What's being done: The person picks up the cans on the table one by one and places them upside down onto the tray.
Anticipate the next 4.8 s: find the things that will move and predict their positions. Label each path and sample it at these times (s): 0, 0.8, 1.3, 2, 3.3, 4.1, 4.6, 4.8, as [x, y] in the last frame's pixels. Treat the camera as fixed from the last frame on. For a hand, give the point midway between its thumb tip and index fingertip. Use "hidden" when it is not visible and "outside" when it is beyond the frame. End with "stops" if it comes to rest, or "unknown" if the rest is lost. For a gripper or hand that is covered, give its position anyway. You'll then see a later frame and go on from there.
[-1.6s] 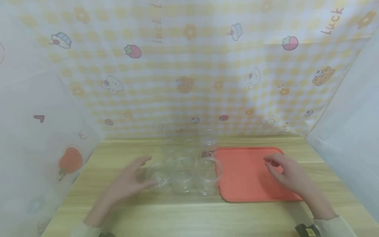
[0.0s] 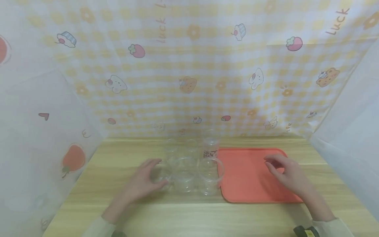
clear plastic cup: [161, 176] [161, 175] [160, 174] [153, 172] [145, 169] [146, 164] [148, 161] [149, 159]
left hand: [162, 172] [160, 171] [159, 171] [151, 168] [140, 163] [140, 159] [141, 157] [141, 156]
right hand: [265, 163] [263, 163] [264, 164] [264, 164] [267, 162] [269, 158] [267, 156] [266, 155]

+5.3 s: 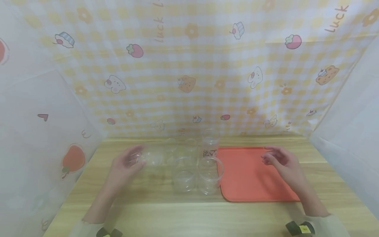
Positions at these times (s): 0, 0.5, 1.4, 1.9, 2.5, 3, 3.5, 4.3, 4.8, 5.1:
clear plastic cup: [148, 157] [148, 157] [151, 155] [154, 153] [157, 150] [159, 150] [163, 149] [169, 147] [171, 146] [175, 145]
left hand: [141, 154] [140, 154] [141, 150] [145, 149] [148, 147] [150, 146] [154, 145] [158, 144] [161, 142] [164, 142]
right hand: [265, 154] [265, 154] [262, 153] [257, 150] [255, 148] [251, 147] [248, 146] [243, 144] [239, 143] [237, 142]

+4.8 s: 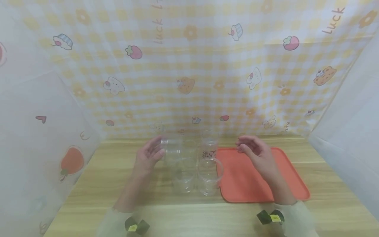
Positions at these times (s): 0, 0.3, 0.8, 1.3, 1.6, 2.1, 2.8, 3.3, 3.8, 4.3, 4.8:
clear plastic cup: [171, 147] [174, 146] [177, 146] [183, 144] [186, 144] [191, 144] [196, 144] [199, 144] stops
left hand: [160, 144] [163, 143] [166, 143] [172, 142] [176, 141] [181, 141] [186, 141] [188, 141] [190, 142] stops
right hand: [239, 143] [236, 142] [232, 142] [227, 141] [225, 139] [221, 140] [215, 139] [213, 139] [210, 140] [206, 145] [205, 145]

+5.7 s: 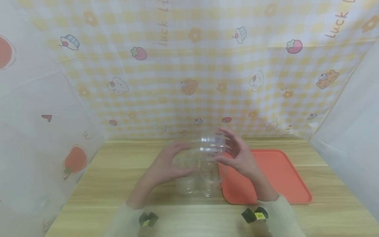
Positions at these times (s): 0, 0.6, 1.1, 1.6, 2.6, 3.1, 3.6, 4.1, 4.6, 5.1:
clear plastic cup: [212, 145] [218, 146] [222, 147] [227, 147] [245, 146] [249, 146] [253, 147] [256, 147] [260, 148] [263, 149]
left hand: [192, 160] [191, 168] stops
right hand: [216, 144] [222, 144] [225, 145] [230, 146] [249, 145] [254, 145] [257, 146] [261, 146] [265, 148] [269, 149]

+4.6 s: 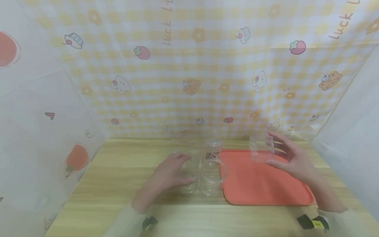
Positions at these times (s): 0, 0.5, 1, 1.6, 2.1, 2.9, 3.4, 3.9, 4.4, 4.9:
clear plastic cup: [262, 148] [265, 149] [268, 151] [269, 156] [272, 160] [278, 162] [280, 161] [278, 160] stops
right hand: [267, 149] [271, 149] [274, 150] [272, 154] [274, 158] [277, 160] [277, 157] stops

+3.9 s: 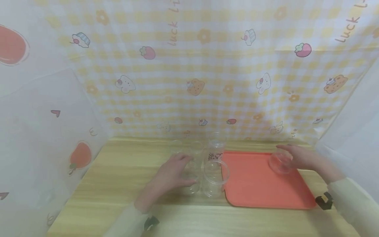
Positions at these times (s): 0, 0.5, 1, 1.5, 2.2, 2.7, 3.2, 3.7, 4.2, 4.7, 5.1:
clear plastic cup: [190, 178] [190, 178] [190, 178] [190, 178] [190, 177] [189, 177] [186, 176] [183, 173] [179, 170] [175, 167] [172, 165]
right hand: [279, 158] [277, 158] [277, 158] [276, 157] [281, 154] [283, 154] [286, 154] [290, 157] [294, 160] [298, 160] [299, 161]

